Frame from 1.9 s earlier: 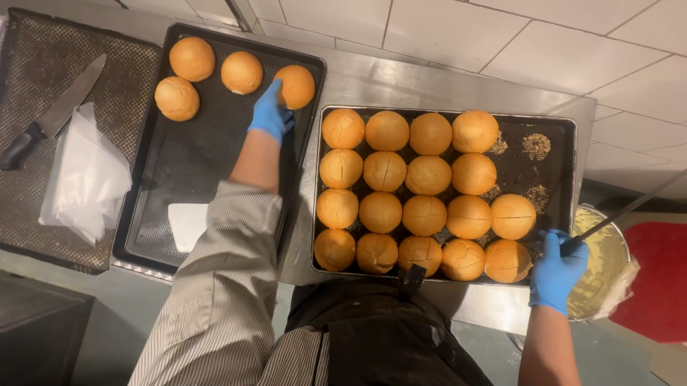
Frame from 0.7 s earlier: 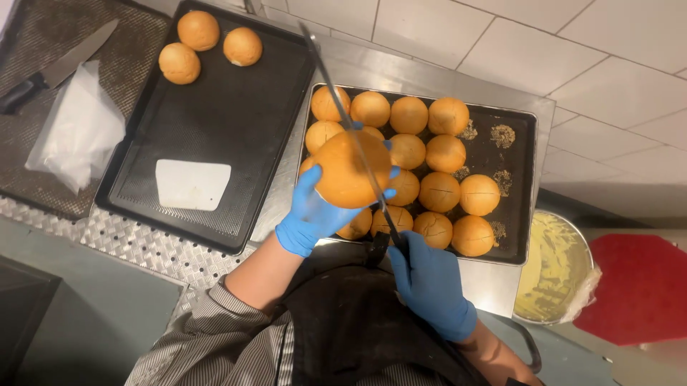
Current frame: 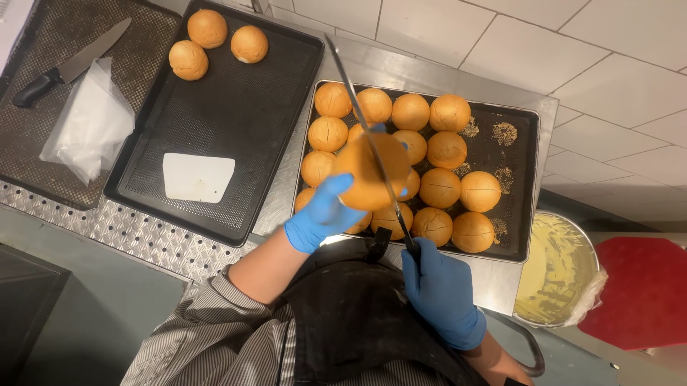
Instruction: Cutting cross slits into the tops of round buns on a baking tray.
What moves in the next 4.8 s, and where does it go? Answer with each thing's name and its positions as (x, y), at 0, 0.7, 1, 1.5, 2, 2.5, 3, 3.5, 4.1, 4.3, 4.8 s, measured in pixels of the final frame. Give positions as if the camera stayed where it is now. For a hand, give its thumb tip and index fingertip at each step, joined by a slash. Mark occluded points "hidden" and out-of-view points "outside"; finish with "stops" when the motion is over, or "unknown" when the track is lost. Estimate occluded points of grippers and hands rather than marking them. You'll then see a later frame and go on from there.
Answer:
long serrated bread knife: (372, 145) (368, 140) (364, 151) (374, 138) (379, 135) (374, 142) (367, 176) (386, 129) (370, 148) (382, 137) (380, 141)
round golden bun: (371, 172) (382, 184) (380, 191) (376, 177) (387, 187) (387, 186) (371, 184) (376, 171) (368, 159) (391, 181) (391, 171)
left hand: (347, 177)/(385, 150) (353, 181)/(394, 160) (328, 173)/(385, 164) (341, 156)/(388, 141) (358, 174)/(395, 158) (354, 171)/(393, 160) (319, 146)/(383, 150) (344, 154)/(390, 140) (330, 145)/(372, 117) (361, 167)/(398, 150) (372, 180)/(386, 147)
right hand: (403, 253)/(413, 240) (404, 255)/(411, 247) (411, 264)/(417, 254) (413, 263)/(421, 251) (410, 256)/(420, 248) (408, 254)/(416, 245) (424, 261)/(432, 253) (414, 256)/(419, 245) (407, 263)/(415, 251) (407, 256)/(416, 246) (414, 248)/(423, 241)

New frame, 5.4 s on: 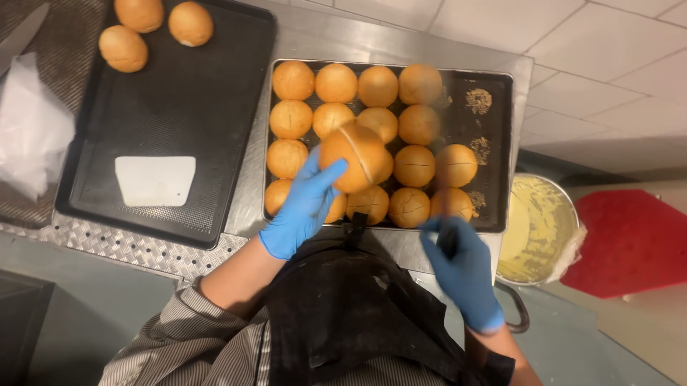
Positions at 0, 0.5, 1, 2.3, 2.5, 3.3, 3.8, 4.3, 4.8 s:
long serrated bread knife: (442, 166) (574, 121) (566, 95) (507, 200) (483, 150) (343, 128) (340, 118) (327, 137) (339, 129)
round golden bun: (353, 158) (478, 141) (475, 132) (465, 127) stops
round golden bun: (190, 24) (190, 24) (190, 24) (205, 24) (209, 64) (342, 183) (355, 196) (340, 195) (322, 188)
left hand: (342, 164)/(348, 138) (383, 174)/(388, 158) (277, 153)/(293, 148) (182, 15)/(205, 11) (167, 54)/(230, 39) (313, 182)/(366, 146) (331, 195)/(371, 153) (306, 199)/(356, 159) (289, 176)/(339, 138)
right hand: (423, 236)/(430, 231) (496, 152)/(503, 161) (499, 140)/(508, 132) (440, 226)/(447, 220) (410, 226)/(412, 220) (387, 254)/(396, 236) (383, 249)/(392, 232) (385, 250)/(392, 243) (400, 257)/(407, 241)

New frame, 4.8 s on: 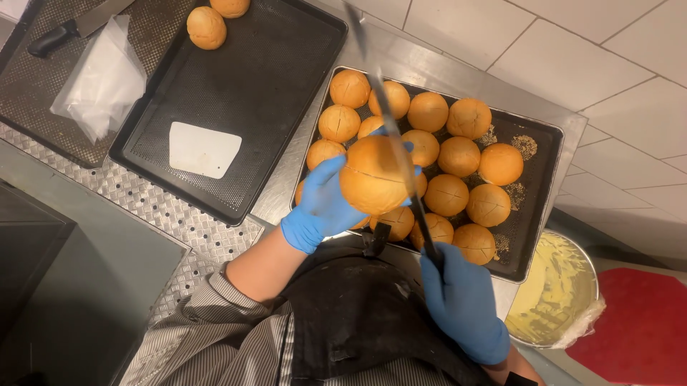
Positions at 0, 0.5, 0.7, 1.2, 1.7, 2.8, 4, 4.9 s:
long serrated bread knife: (392, 131) (376, 133) (373, 159) (378, 163) (371, 157) (387, 128) (398, 148) outside
round golden bun: (377, 175) (383, 178) (369, 166) (382, 184) (383, 186) (388, 161) (404, 171) (578, 186)
left hand: (345, 159)/(394, 137) (357, 170)/(405, 152) (338, 161)/(377, 124) (354, 174)/(400, 149) (348, 175)/(398, 157) (366, 142)/(401, 132) (374, 155)/(411, 145) (519, 185)/(519, 158)
right hand: (423, 262)/(432, 249) (415, 254)/(423, 242) (414, 266)/(424, 258) (410, 271)/(418, 259) (413, 267)/(417, 262) (413, 246)/(421, 239) (416, 255)/(420, 263) (610, 195)/(606, 209)

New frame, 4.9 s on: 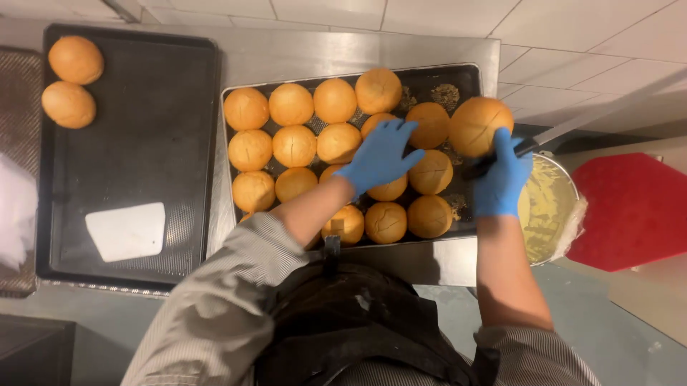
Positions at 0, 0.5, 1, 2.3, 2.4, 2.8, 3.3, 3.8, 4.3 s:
long serrated bread knife: (585, 118) (536, 63) (530, 53) (443, 146) (443, 149) (343, 58) (331, 161) (257, 145) (277, 189)
round golden bun: (480, 128) (443, 93) (421, 93) (414, 87) stops
round golden bun: (69, 104) (69, 104) (69, 104) (51, 93) (52, 93) (214, 156) (260, 210) (254, 215) (241, 217)
left hand: (422, 151)/(415, 122) (427, 142)/(432, 118) (409, 107)/(415, 68) (87, 97)/(16, 83) (80, 96)/(34, 92) (222, 189)/(186, 126) (199, 200)/(278, 168) (192, 236)/(267, 162) (191, 245)/(257, 167)
right hand: (504, 131)/(507, 145) (462, 88)/(469, 99) (446, 97)/(452, 100) (414, 149)/(419, 140) (414, 157)/(418, 154) (303, 163)/(302, 156) (311, 196)/(315, 175) (321, 287)/(329, 273) (334, 300)/(341, 281)

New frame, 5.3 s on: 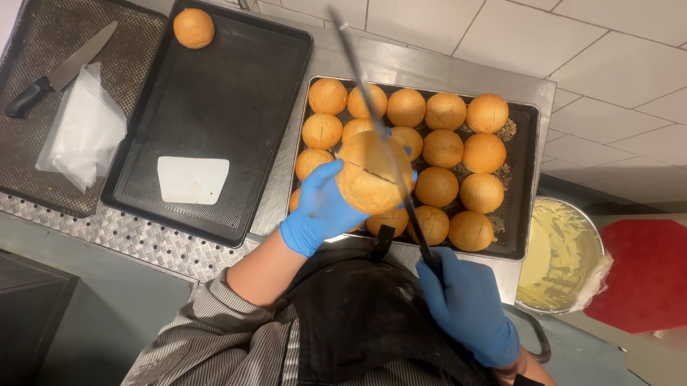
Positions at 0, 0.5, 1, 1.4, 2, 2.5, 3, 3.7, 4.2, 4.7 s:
long serrated bread knife: (382, 137) (380, 139) (384, 169) (386, 160) (424, 130) (399, 129) (401, 129) (409, 146) (629, 208) (576, 216)
round golden bun: (372, 173) (377, 172) (377, 175) (386, 178) (371, 164) (396, 179) (410, 188) (394, 166) (503, 230) (525, 236)
left hand: (338, 152)/(392, 145) (343, 151)/(395, 138) (348, 157)/(391, 135) (357, 159)/(401, 142) (327, 142)/(387, 135) (369, 171)/(408, 142) (384, 172)/(417, 149) (382, 160)/(391, 144) (476, 223)/(472, 198) (343, 157)/(339, 142)
right hand: (417, 267)/(427, 255) (415, 265)/(423, 259) (413, 274)/(423, 267) (413, 272)/(421, 264) (439, 262)/(443, 258) (415, 258)/(424, 250) (416, 251)/(425, 246) (429, 254)/(437, 256) (526, 236)/(530, 245) (544, 236)/(555, 240)

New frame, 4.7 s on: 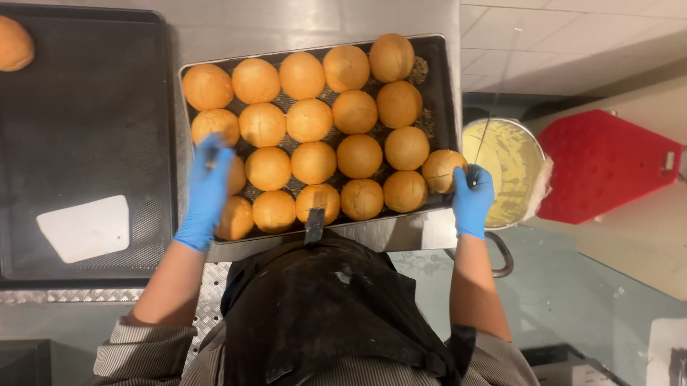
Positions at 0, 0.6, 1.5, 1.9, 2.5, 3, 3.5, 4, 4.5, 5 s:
long serrated bread knife: (483, 137) (466, 59) (446, 139) (375, 56) (100, 138) (167, 159) (192, 155) (183, 191) (170, 161) (190, 177)
round golden bun: (444, 172) (422, 179) (402, 170) stops
round golden bun: (11, 45) (11, 45) (16, 44) outside (60, 205) (100, 216) (142, 213) (139, 224) (120, 216) (104, 223)
left hand: (228, 154)/(221, 138) (114, 162)/(110, 158) (1, 37)/(15, 39) outside (31, 214)/(109, 140) (92, 239)/(151, 156) (119, 226)/(188, 157) (72, 204)/(182, 158) (50, 213)/(139, 140) (55, 224)/(131, 148)
right hand: (459, 167)/(471, 167) (426, 143)/(433, 136) (424, 147)/(425, 143) (352, 160)/(352, 162) (220, 244)/(223, 231) (262, 262)/(268, 250) (269, 260)/(277, 247) (270, 260)/(281, 248) (268, 260)/(278, 252) (275, 264)/(284, 251)

